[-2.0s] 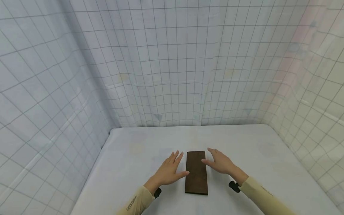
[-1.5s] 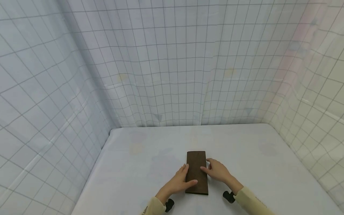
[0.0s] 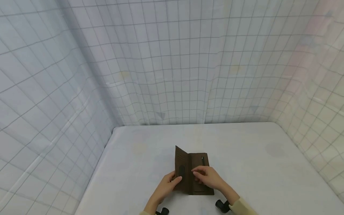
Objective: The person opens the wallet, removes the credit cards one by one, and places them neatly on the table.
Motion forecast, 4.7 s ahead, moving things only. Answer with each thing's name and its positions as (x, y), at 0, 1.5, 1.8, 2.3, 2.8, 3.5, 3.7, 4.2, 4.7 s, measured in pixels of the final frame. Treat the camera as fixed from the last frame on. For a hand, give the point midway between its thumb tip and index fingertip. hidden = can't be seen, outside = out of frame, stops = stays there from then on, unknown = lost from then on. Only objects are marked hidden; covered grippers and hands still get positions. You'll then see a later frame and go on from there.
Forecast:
left hand: (176, 174) (164, 187) (164, 188) (164, 188) (166, 187) (169, 186) (170, 188) stops
right hand: (187, 172) (200, 174) (200, 174) (197, 171) (191, 172) (180, 177) (180, 180) (180, 182) (183, 170)

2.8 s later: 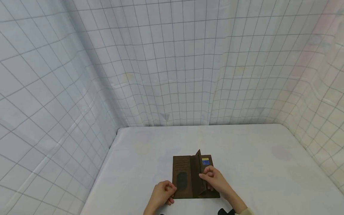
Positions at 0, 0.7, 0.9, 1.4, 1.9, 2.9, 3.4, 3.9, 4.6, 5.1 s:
right hand: (196, 174) (184, 179) (184, 183) (185, 184) (188, 172) (186, 159) stops

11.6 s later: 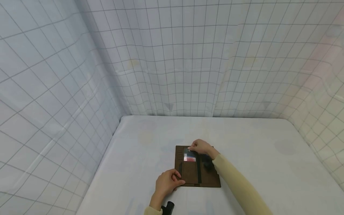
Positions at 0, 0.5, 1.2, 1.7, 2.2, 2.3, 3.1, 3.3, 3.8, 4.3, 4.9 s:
black credit card: (190, 153) (190, 154) (189, 153) (190, 153) (190, 153) (190, 153) (190, 152) (190, 151) (190, 149) (190, 148) (192, 146)
right hand: (185, 150) (185, 150) (184, 148) (185, 148) (185, 148) (186, 147) (186, 145) (186, 145) (188, 143) (188, 142) (193, 141)

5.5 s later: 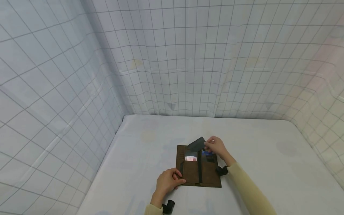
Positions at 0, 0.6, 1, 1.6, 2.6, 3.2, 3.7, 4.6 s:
black credit card: (197, 145) (200, 144) (205, 139) (214, 135) (230, 139) (229, 146) (229, 149) (229, 151)
right hand: (200, 143) (202, 144) (208, 141) (217, 137) (234, 143) (233, 149) (233, 151) (233, 153)

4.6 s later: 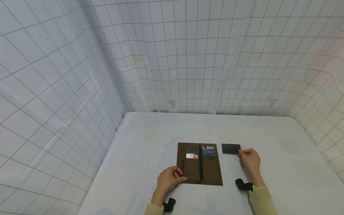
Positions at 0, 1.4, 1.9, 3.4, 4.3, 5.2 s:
right hand: (235, 151) (235, 155) (235, 155) (189, 152) stops

